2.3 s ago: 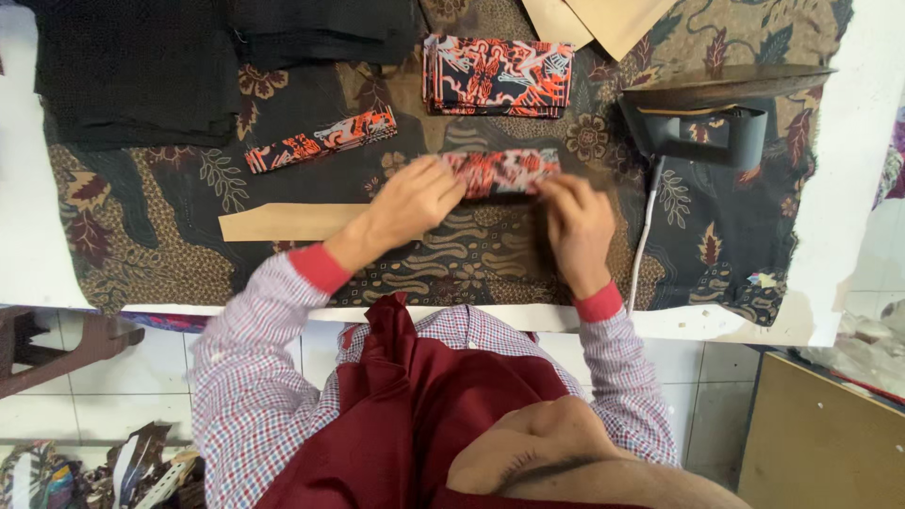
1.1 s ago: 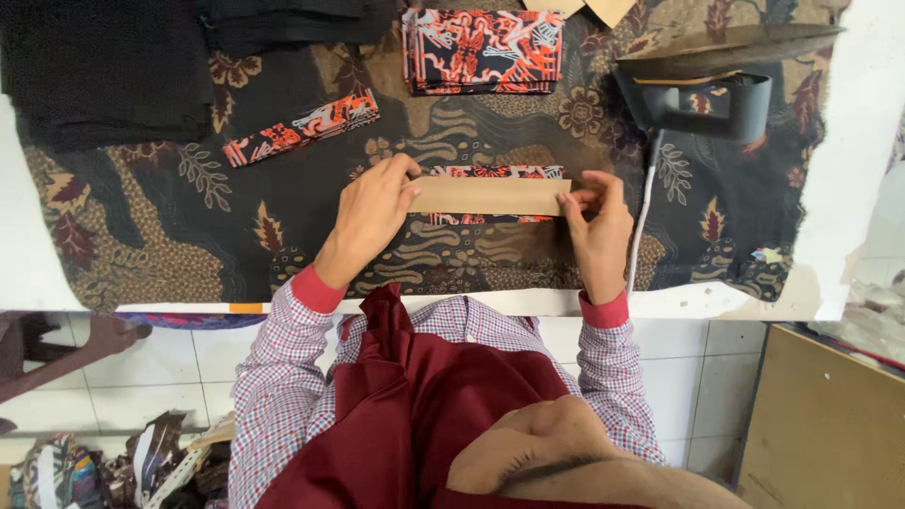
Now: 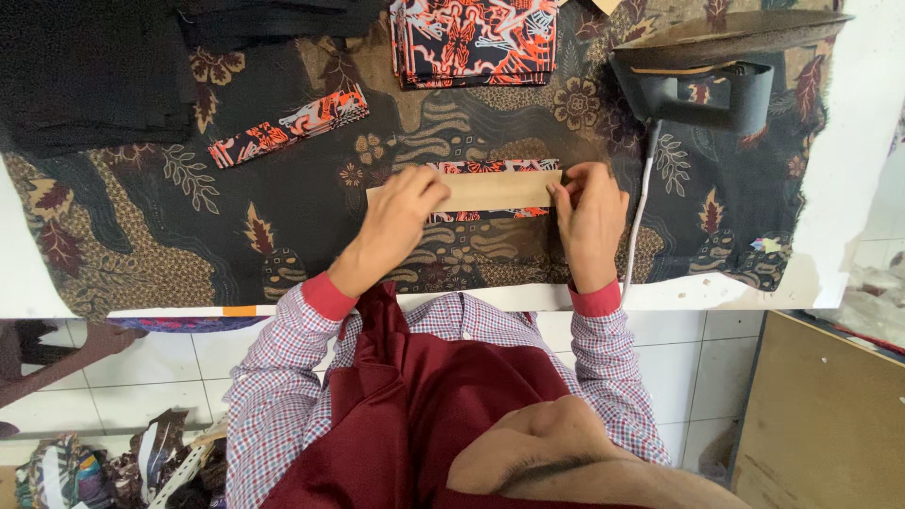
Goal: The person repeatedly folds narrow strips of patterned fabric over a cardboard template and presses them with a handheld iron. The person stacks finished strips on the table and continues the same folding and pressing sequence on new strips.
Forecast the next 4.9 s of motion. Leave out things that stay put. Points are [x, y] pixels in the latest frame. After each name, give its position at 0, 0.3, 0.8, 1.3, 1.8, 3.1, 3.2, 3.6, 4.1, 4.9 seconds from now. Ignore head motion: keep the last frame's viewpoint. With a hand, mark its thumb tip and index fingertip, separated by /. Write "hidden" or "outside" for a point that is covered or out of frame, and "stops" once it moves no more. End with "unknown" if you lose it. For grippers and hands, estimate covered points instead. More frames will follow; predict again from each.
orange patterned fabric strip: [492, 167] [497, 163] [505, 162] [507, 162] [530, 200] [495, 175] [493, 174] [478, 175] stops
tan cardboard template: [465, 192] [466, 188] [471, 188] [471, 190] [471, 193] [465, 194] [464, 194] [459, 191] [447, 193] [456, 194]
grey clothes iron: [711, 68] [711, 68] [711, 68] [711, 68] [711, 68] [630, 153] [589, 193] [560, 191] [502, 164] [573, 222]
left hand: [427, 204]/[442, 191] [468, 226]/[473, 211] [485, 216]/[477, 197] [472, 204]/[486, 185] [470, 195]/[504, 168] [485, 195]/[509, 167] [485, 194]/[509, 167] [476, 209]/[479, 175] [432, 217]/[429, 208] [432, 209]/[426, 205]
right hand: [554, 184]/[571, 173] [550, 203]/[538, 189] [546, 206]/[549, 197] [546, 203]/[550, 195] [549, 203]/[543, 157] [645, 179]/[659, 164] [605, 208]/[625, 196] [561, 193]/[594, 179] [474, 180]/[507, 162] [545, 238]/[578, 229]

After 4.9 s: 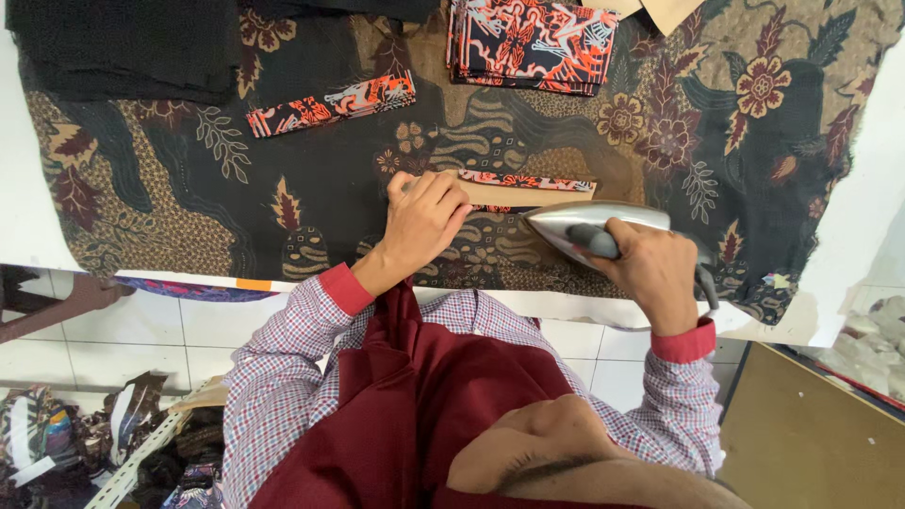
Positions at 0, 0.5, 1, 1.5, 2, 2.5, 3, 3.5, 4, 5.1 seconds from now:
orange patterned fabric strip: [523, 182] [523, 182] [523, 182] [542, 193] [546, 197] [545, 196] [551, 198] [548, 193] stops
tan cardboard template: [493, 195] [487, 190] [499, 193] [494, 194] [331, 187] [317, 191] stops
grey clothes iron: [608, 238] [538, 217] [790, 161] [777, 158] stops
left hand: [469, 207]/[464, 202] [441, 194]/[452, 175] [449, 199]/[457, 169] [445, 184]/[457, 172] [277, 170]/[274, 160] [498, 231]/[508, 221] [500, 223]/[513, 203] [498, 199]/[508, 187] [502, 195]/[509, 183] [524, 219]/[551, 194]
right hand: [575, 249]/[609, 244] [505, 236]/[533, 222] [786, 182]/[781, 175] [583, 222]/[597, 211] [585, 219]/[593, 213] [570, 232]/[566, 216] [566, 223]/[568, 208] [584, 200]/[591, 196] [581, 199]/[595, 201] [754, 186]/[774, 182]

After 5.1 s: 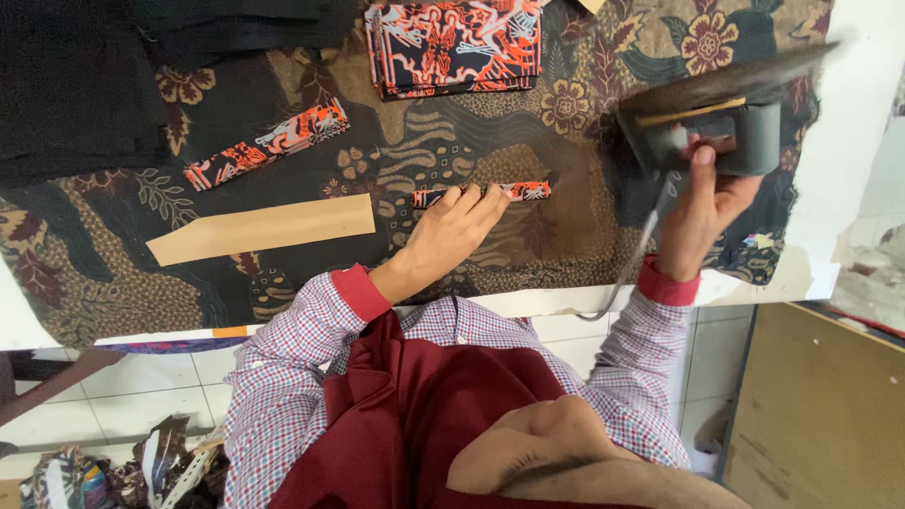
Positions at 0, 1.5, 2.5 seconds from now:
orange patterned fabric strip: [482, 194] [454, 206] hidden
grey clothes iron: [714, 116] [572, 209] [500, 202]
left hand: [479, 218]/[502, 189] [426, 205]/[412, 203] [414, 209]/[420, 198]
right hand: [701, 149]/[723, 141] [557, 222]/[591, 211] [473, 220]/[510, 203]

